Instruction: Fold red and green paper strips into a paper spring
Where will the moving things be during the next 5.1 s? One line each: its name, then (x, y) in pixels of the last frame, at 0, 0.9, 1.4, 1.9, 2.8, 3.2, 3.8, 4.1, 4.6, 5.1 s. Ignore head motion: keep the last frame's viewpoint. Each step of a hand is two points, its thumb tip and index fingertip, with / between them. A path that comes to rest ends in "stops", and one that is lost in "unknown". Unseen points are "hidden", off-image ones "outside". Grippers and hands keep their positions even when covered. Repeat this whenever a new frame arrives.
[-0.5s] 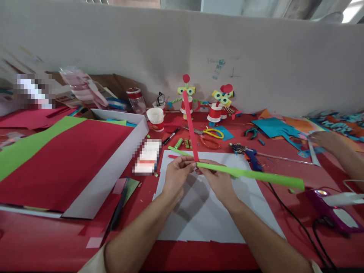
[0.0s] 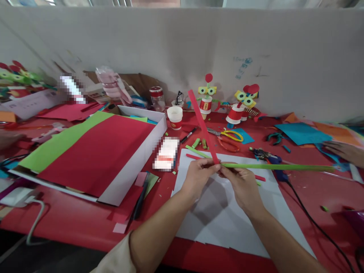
joined red and green paper strips (paper spring): (219, 165) (217, 165) (220, 166) (229, 162) (225, 164) (221, 166) (224, 164) stops
left hand: (221, 166)/(222, 164) (220, 167)/(220, 167) (221, 169)/(221, 171) (207, 159)/(200, 155) (226, 167)/(225, 169) (221, 163)/(216, 167) (226, 166)/(221, 168) (225, 165)/(221, 167) stops
right hand: (219, 167)/(219, 166) (219, 168)/(220, 168) (220, 168)/(221, 170) (232, 162)/(234, 164) (226, 164)/(227, 167) (229, 162)/(222, 165) (225, 168)/(224, 165) (226, 170)/(224, 162) (228, 168)/(226, 163) (226, 171)/(225, 162)

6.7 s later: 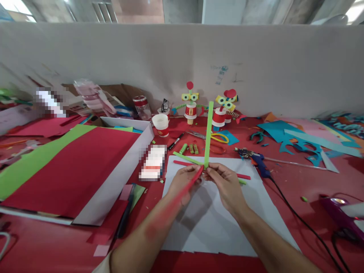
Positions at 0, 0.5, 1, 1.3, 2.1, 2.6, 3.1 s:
left hand: (206, 168)/(202, 171) (206, 168)/(204, 172) (202, 164)/(201, 170) (205, 166)/(203, 170) (206, 171)/(202, 170) (205, 168)/(201, 167) (206, 169)/(199, 164)
right hand: (206, 168)/(204, 166) (204, 170)/(202, 167) (205, 170)/(203, 175) (205, 170)/(205, 172) (209, 167)/(209, 173) (204, 173)/(204, 170) (207, 169)/(207, 170)

